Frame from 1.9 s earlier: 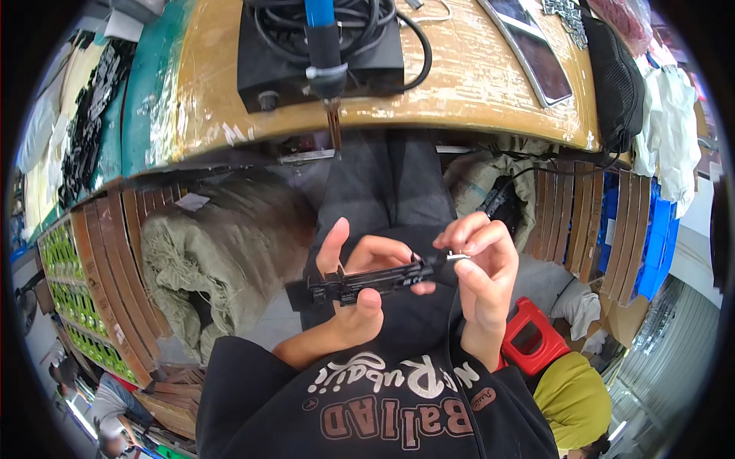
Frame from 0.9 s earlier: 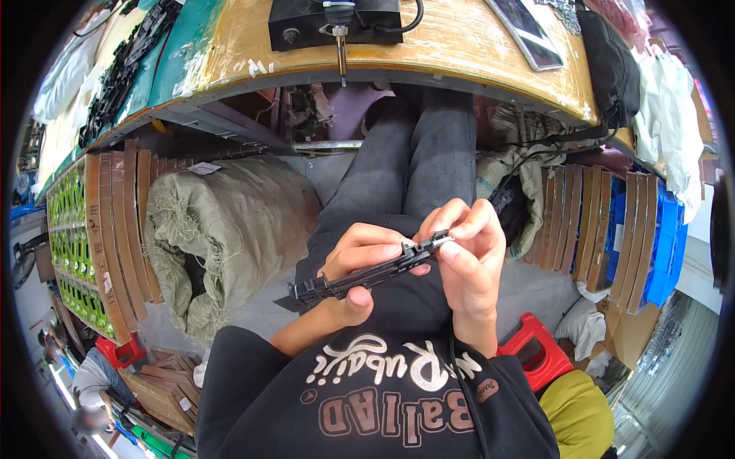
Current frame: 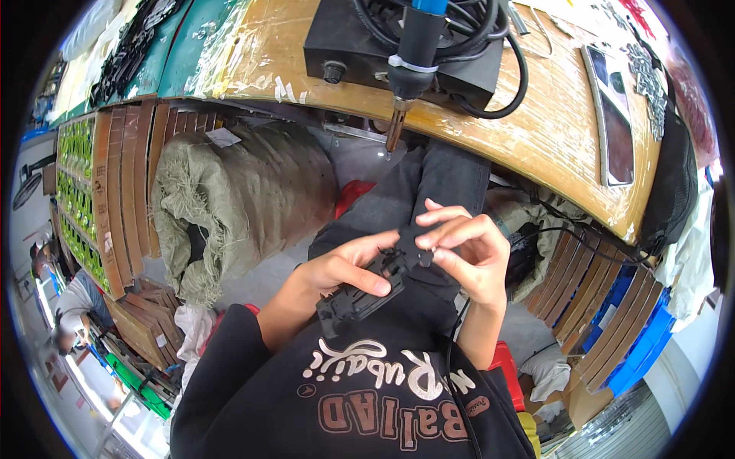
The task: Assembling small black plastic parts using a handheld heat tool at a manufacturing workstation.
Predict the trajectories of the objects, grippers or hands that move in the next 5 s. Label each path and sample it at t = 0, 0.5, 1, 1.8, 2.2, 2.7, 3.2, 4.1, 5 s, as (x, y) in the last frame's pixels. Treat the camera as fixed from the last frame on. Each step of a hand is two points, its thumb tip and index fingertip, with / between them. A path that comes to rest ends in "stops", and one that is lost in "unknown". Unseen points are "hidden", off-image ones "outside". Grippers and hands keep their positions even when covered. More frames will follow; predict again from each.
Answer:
black plastic toy car chassis: (373, 285) (376, 230) (384, 224) (378, 210) (380, 210) (380, 218) (382, 221) hidden hidden
small silver metal contact: (433, 250) (394, 166) (403, 156) (398, 144) (398, 142) (397, 151) hidden hidden hidden
left hand: (385, 293)/(421, 254) (392, 225)/(388, 186) (397, 219)/(393, 179) (391, 205)/(383, 171) (396, 205)/(389, 164) (394, 214)/(390, 176) (398, 216)/(390, 185) (207, 215)/(206, 215) (192, 222)/(181, 225)
right hand: (430, 263)/(444, 250) (395, 276)/(398, 225) (399, 269)/(412, 218) (394, 250)/(404, 203) (397, 250)/(407, 203) (398, 257)/(406, 212) (394, 263)/(404, 217) (502, 276)/(507, 279) (645, 98)/(647, 92)

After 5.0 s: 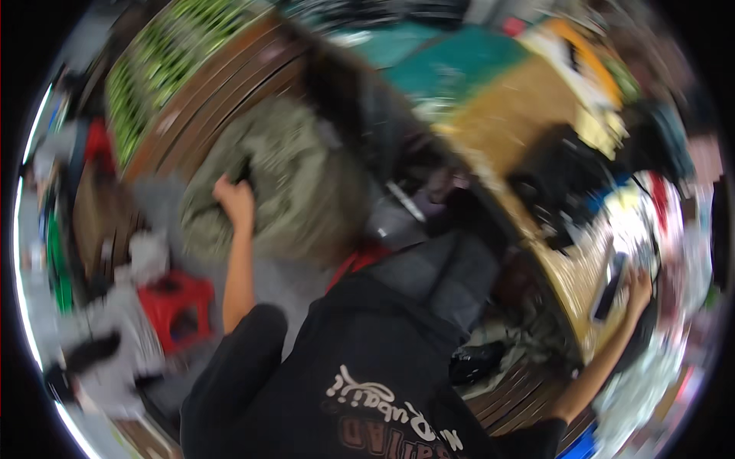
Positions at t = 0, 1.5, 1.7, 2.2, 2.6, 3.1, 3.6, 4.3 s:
black plastic toy car chassis: hidden (200, 189) (270, 199) (451, 324) (448, 320) (438, 340) (437, 344) (435, 351)
small silver metal contact: hidden hidden (585, 350) (492, 339) (483, 342) (480, 345) (475, 355) (474, 353)
left hand: (239, 184)/(226, 177) (210, 180)/(201, 179) (267, 185)/(271, 168) (457, 327)/(476, 309) (465, 325)/(454, 268) (461, 348)/(443, 299) (461, 362)/(456, 308) (463, 358)/(442, 322)
right hand: (633, 271)/(637, 267) (633, 341)/(637, 336) (586, 355)/(594, 356) (485, 347)/(501, 344) (478, 349)/(493, 345) (476, 349)/(490, 347) (472, 359)/(485, 358) (472, 359)/(483, 356)

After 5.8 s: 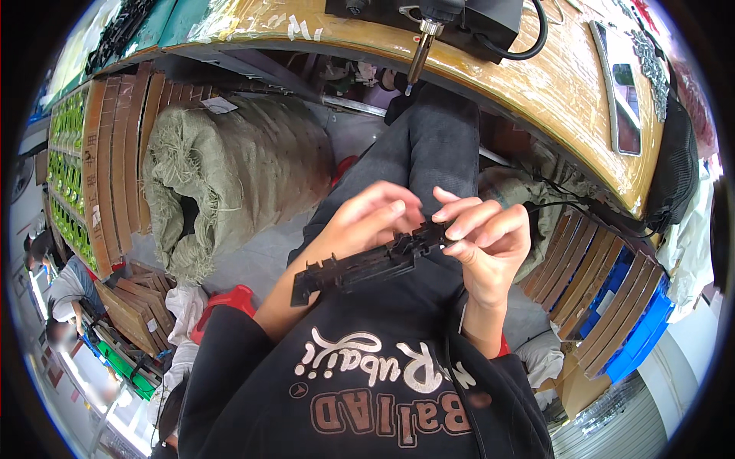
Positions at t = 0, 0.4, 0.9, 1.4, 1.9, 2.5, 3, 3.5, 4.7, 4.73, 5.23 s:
black plastic toy car chassis: (370, 263) (370, 262) (393, 176) (400, 173) (402, 173) (401, 165) (401, 165) (468, 186) hidden hidden hidden
small silver metal contact: (443, 244) (431, 229) (396, 100) (404, 95) (404, 92) (401, 86) (398, 82) (493, 133) hidden hidden hidden
left hand: (403, 215)/(416, 209) (394, 239)/(427, 231) (404, 147)/(396, 119) (414, 145)/(403, 115) (414, 147)/(405, 117) (414, 137)/(404, 107) (412, 134)/(402, 107) (402, 147)/(390, 124) (209, 182)/(205, 181) (215, 177)/(211, 177) (199, 187)/(196, 185)
right hand: (447, 244)/(482, 239) (437, 227)/(465, 216) (406, 228)/(413, 204) (404, 211)/(412, 200) (408, 213)/(417, 199) (406, 205)/(416, 193) unknown

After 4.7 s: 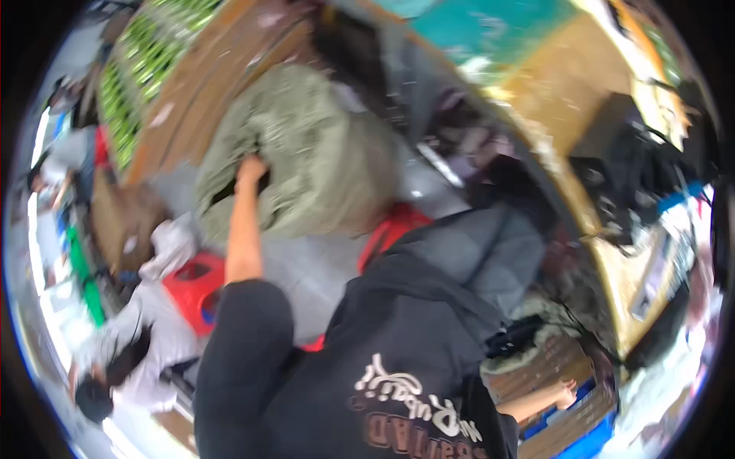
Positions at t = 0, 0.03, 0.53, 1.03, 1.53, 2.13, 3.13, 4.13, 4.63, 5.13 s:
black plastic toy car chassis: hidden hidden hidden hidden hidden (169, 136) (475, 293) (481, 307) (484, 310) (484, 324)
small silver metal contact: hidden hidden hidden hidden (648, 247) (654, 259) (492, 317) (505, 322) (510, 322) (525, 324)
left hand: (252, 153)/(246, 148) (259, 150)/(253, 147) (232, 149)/(228, 144) (232, 139)/(224, 145) (233, 160)/(221, 166) (147, 146)/(140, 128) (476, 286)/(498, 269) (489, 321)/(489, 295) (488, 322)/(489, 297) (497, 308)/(505, 286)
right hand: (556, 374)/(558, 368) (561, 380)/(563, 375) (659, 285)/(663, 279) (652, 239)/(654, 238) (649, 251)/(652, 247) (655, 261)/(656, 266) (494, 320)/(502, 312) (504, 328)/(519, 324) (510, 326)/(525, 325) (523, 323)/(531, 315)

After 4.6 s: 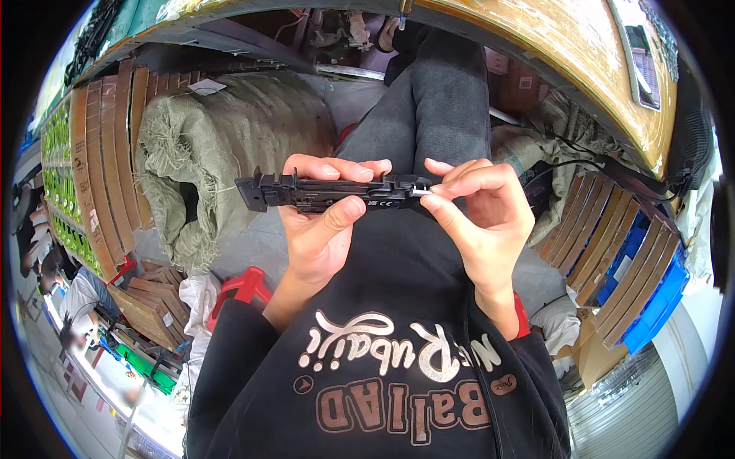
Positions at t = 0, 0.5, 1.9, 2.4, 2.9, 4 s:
black plastic toy car chassis: (336, 193) (354, 213) (392, 129) (394, 127) (397, 126) (395, 121)
small silver metal contact: (420, 192) (446, 187) (393, 39) (397, 32) (399, 29) (398, 26)
left hand: (358, 207)/(326, 173) (390, 181)/(405, 146) (405, 89)/(396, 66) (410, 88)/(400, 62) (415, 83)/(404, 59) (413, 80)/(402, 57)
right hand: (430, 199)/(451, 188) (445, 186)/(446, 167) (421, 165)/(423, 127) (423, 165)/(427, 124) (426, 163)/(430, 121) (425, 160)/(430, 119)

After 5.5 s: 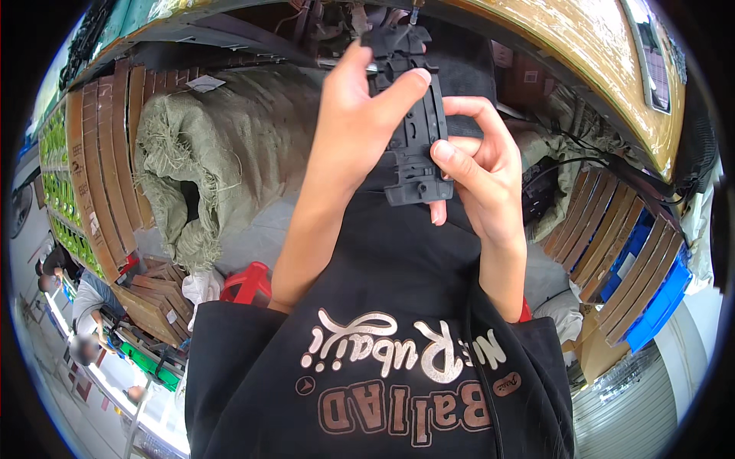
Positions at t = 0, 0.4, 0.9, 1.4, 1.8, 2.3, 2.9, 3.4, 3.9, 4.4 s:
black plastic toy car chassis: (410, 115) (580, 226) hidden hidden hidden hidden hidden hidden hidden hidden
black plastic toy car chassis: hidden hidden hidden hidden hidden hidden hidden hidden (194, 169) (187, 193)
left hand: (428, 78)/(414, 55) (195, 151)/(192, 148) (191, 191)/(190, 190) (211, 168)/(207, 180) (214, 161)/(213, 168) (207, 163)/(210, 170) (210, 151)/(209, 159) (211, 155)/(207, 157) (204, 162)/(198, 170) (194, 187)/(183, 196)
right hand: (440, 150)/(441, 114) (577, 238)/(581, 223) (547, 204)/(545, 205) (568, 199)/(572, 196) (592, 195)/(598, 190) (577, 187)/(583, 183) (569, 192)/(573, 185) (558, 189)/(563, 181) (555, 194)/(560, 186) (552, 191)/(557, 183)

